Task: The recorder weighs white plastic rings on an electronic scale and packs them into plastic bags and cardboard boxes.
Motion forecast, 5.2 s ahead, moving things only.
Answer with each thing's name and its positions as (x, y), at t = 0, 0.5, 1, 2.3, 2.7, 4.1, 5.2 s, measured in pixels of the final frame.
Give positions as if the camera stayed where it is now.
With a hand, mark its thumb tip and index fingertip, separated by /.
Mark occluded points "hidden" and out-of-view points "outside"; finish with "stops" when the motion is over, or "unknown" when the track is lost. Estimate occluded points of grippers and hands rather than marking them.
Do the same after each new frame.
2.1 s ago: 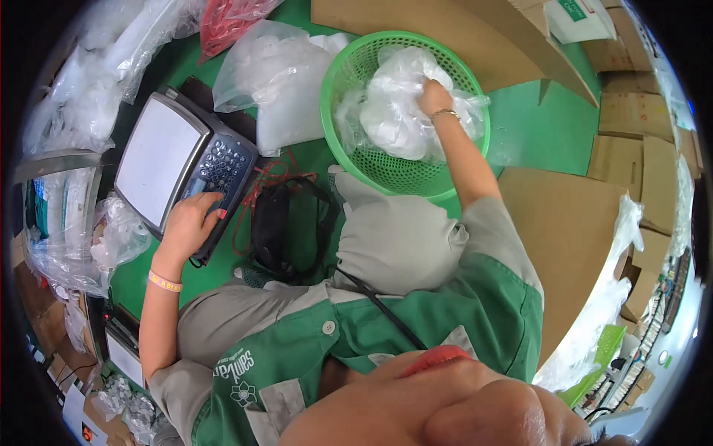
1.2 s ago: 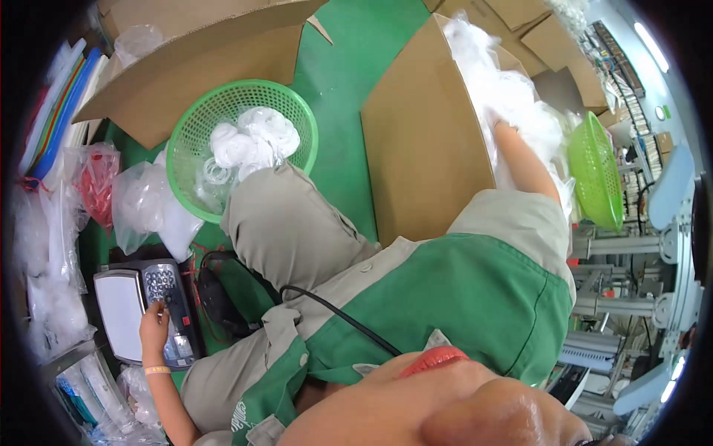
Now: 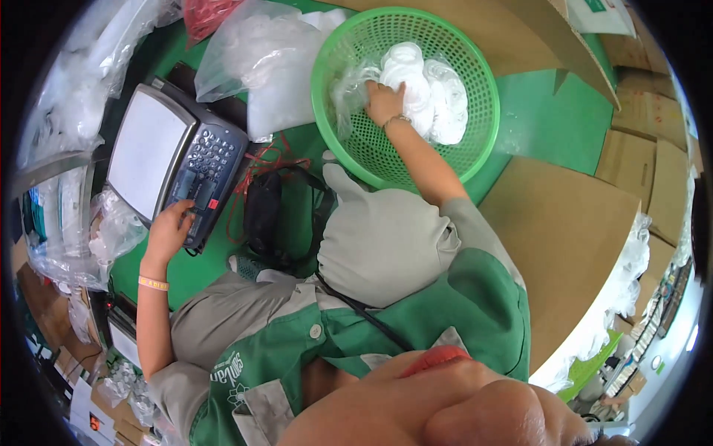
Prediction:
small bag of white rings: (414, 95) (406, 106) (690, 210) hidden hidden hidden hidden
open cardboard box of ring bundles: (513, 33) (513, 33) (513, 33) outside outside stops
large clear plastic bag: hidden hidden hidden outside outside outside (167, 97)
looped bundle of white rings: hidden hidden hidden outside outside outside (526, 82)
left hand: (190, 217)/(190, 205) (188, 211)/(187, 197) (194, 200)/(195, 183) (196, 185)/(197, 172) (279, 27)/outside (293, 51)/(295, 22) (156, 98)/(135, 93)
right hand: (366, 108)/(366, 85) (410, 111)/(418, 100) (687, 255)/(688, 263) outside outside outside (634, 36)/(644, 47)

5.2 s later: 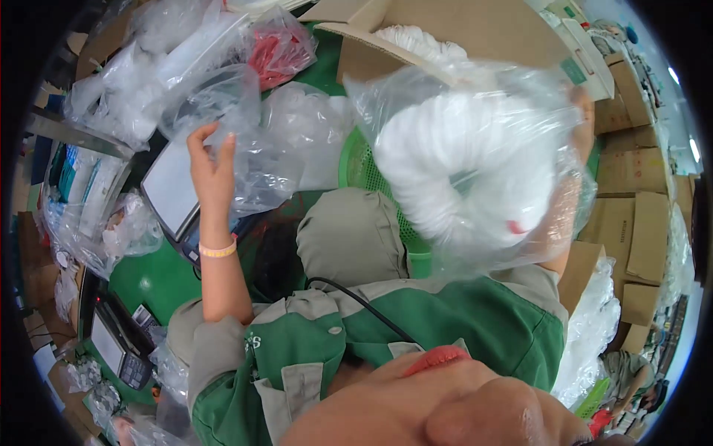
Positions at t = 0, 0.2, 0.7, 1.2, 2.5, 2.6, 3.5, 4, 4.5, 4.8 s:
large clear plastic bag: (234, 139) (236, 152) (238, 160) (233, 158) (203, 117) (281, 97) (355, 130) (292, 88) (297, 63) (238, 30)
clear plastic bundle wrapper: (485, 162) (437, 181) (436, 182) (431, 187) (321, 17) (349, 32) hidden hidden hidden hidden
looped bundle of white rings: (468, 162) (415, 192) (411, 178) (403, 183) stops
left hand: (230, 136)/(213, 126) (217, 149)/(200, 128) (210, 152)/(211, 142) (191, 150)/(183, 128) (179, 166)/(179, 153) (277, 166)/(285, 154) (344, 144)/(325, 113) (297, 127)/(301, 90) (141, 105)/(150, 100) (139, 79)/(145, 81)
right hand: (558, 105)/(567, 110) (476, 168)/(474, 153) (407, 149)/(405, 150) (412, 147)/(414, 149) (427, 144)/(453, 85) (409, 159)/(433, 77) (377, 130)/(371, 81) (334, 115)/(343, 85) (316, 90)/(326, 71) (253, 50)/(261, 34)

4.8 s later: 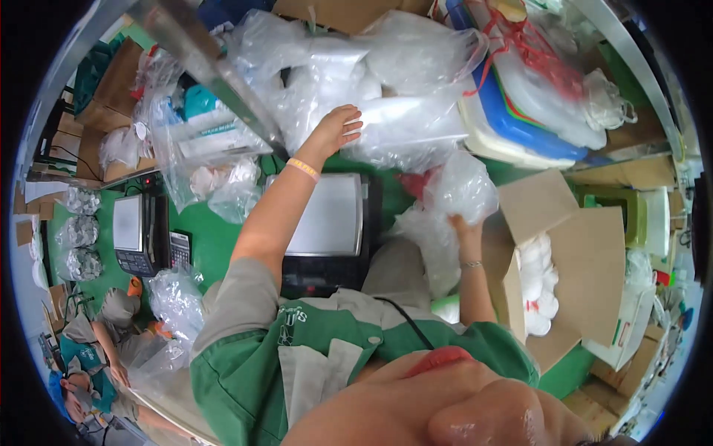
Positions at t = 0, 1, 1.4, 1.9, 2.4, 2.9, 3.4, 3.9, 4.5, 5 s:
open cardboard box of ring bundles: (551, 268) (551, 268) (551, 268) (551, 268) (551, 268) (551, 268) (551, 268) (521, 262) (506, 292) (520, 308)
large clear plastic bag: (461, 190) (408, 51) hidden hidden hidden hidden hidden hidden hidden hidden
tangle of red ribbon: (533, 54) (533, 54) (533, 54) (533, 54) (534, 57) (522, 51) (537, 37) hidden hidden hidden
left hand: (353, 108)/(354, 106) (365, 68)/(359, 64) (369, 56)/(367, 55) (339, 97)/(338, 81) (353, 221)/(354, 213) (348, 253)/(347, 249) (345, 256)/(343, 252) (331, 242)/(334, 239) (319, 268)/(319, 263) (323, 296)/(324, 290)
right hand: (454, 215)/(468, 196) (404, 60)/(406, 52) (404, 74)/(392, 72) (422, 59)/(416, 50) (511, 40)/(518, 23) (521, 32)/(524, 29) (537, 55)/(537, 42) (606, 190)/(605, 183) (478, 318)/(501, 292) (560, 289)/(566, 295)

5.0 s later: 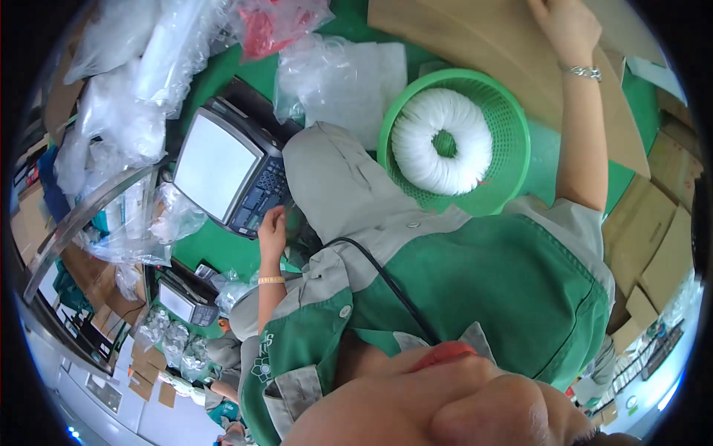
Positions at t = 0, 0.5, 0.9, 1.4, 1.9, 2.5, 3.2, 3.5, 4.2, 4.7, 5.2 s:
open cardboard box of ring bundles: (518, 56) (515, 127) (537, 170) stops
looped bundle of white rings: (442, 143) (442, 143) (446, 148) (429, 126) (421, 148) (408, 175) (408, 173) (409, 170) (409, 169) (416, 142) (417, 143)
red tie string: hidden hidden (435, 236) (435, 236) (435, 236) (426, 212) (419, 208) (418, 208) (417, 207) (425, 211) (408, 215)
green plastic basket: (455, 143) (455, 143) (455, 143) (436, 147) (431, 158) (423, 181) stops
left hand: (281, 216)/(281, 209) (328, 154)/(332, 148) (326, 177)/(330, 170) (377, 187)/(378, 168) (364, 179)/(362, 164) (427, 190)/(433, 169) (424, 179)/(427, 177) (420, 188)/(423, 177) (420, 186)/(423, 183) (432, 190)/(435, 187) (409, 209)/(409, 203)
right hand: outside (520, 63)/(526, 51) (407, 173)/(427, 141) (471, 151)/(480, 147) (460, 162)/(469, 168) (444, 188)/(446, 198) (440, 186)/(439, 196) (433, 196)/(427, 197) (426, 201)/(428, 207) (434, 168)/(441, 151) (426, 154)/(424, 151)

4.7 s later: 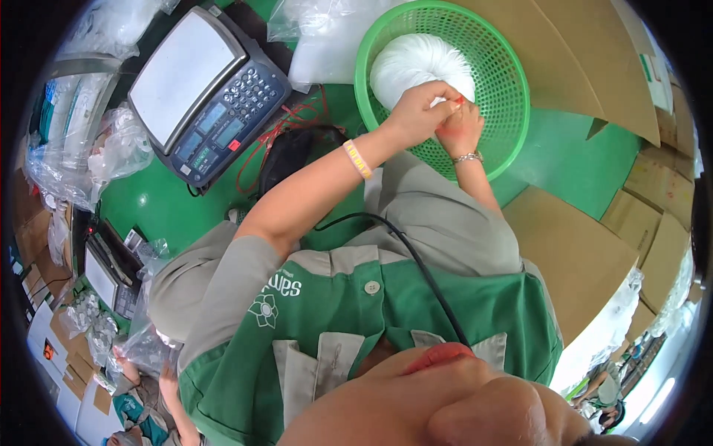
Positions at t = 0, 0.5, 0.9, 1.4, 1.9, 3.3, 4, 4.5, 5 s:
looped bundle of white rings: (421, 83) (420, 89) (423, 102) (427, 104) (454, 100) (447, 112) (457, 113) (446, 101) (433, 96)
red tie string: (458, 101) (416, 144) (414, 157) (430, 128) (425, 115) (431, 122) (431, 112) (440, 86) (417, 97)
left hand: (453, 104)/(456, 104) (411, 151)/(411, 146) (399, 178)/(404, 160) (398, 140)/(412, 127) (383, 131)/(391, 122) (397, 120)/(403, 118) (396, 126)/(402, 113) (423, 105)/(413, 119) (410, 99)/(402, 96)
right hand: (439, 117)/(448, 94) (429, 101)/(426, 101) (463, 71)/(463, 71) (444, 94)/(442, 97) (513, 90)/(500, 82) (500, 112)/(494, 105) (521, 113)/(513, 102) (430, 112)/(436, 98) (467, 91)/(464, 88)

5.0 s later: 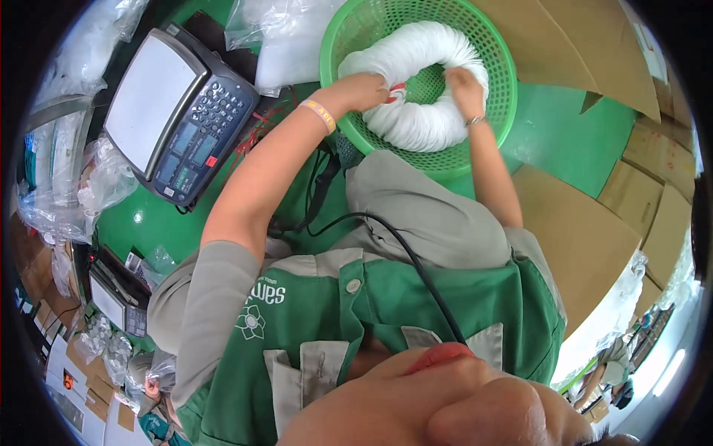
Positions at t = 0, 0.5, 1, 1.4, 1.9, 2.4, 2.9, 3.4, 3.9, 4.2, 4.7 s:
red tie string: (397, 89) (400, 83) (506, 79) (537, 58) (561, 56) (189, 202) (211, 82) (292, 16) outside hidden hidden
left hand: (391, 90)/(384, 88) (365, 114)/(366, 98) (278, 108)/(279, 91) (251, 106)/(252, 83) (202, 102)/(203, 74) (280, 218)/(245, 117) (181, 94)/(188, 82) (251, 20)/(260, 4) outside outside outside
right hand: (454, 76)/(450, 74) (446, 79)/(452, 75) (495, 79)/(505, 81) (611, 52)/(614, 60) unknown

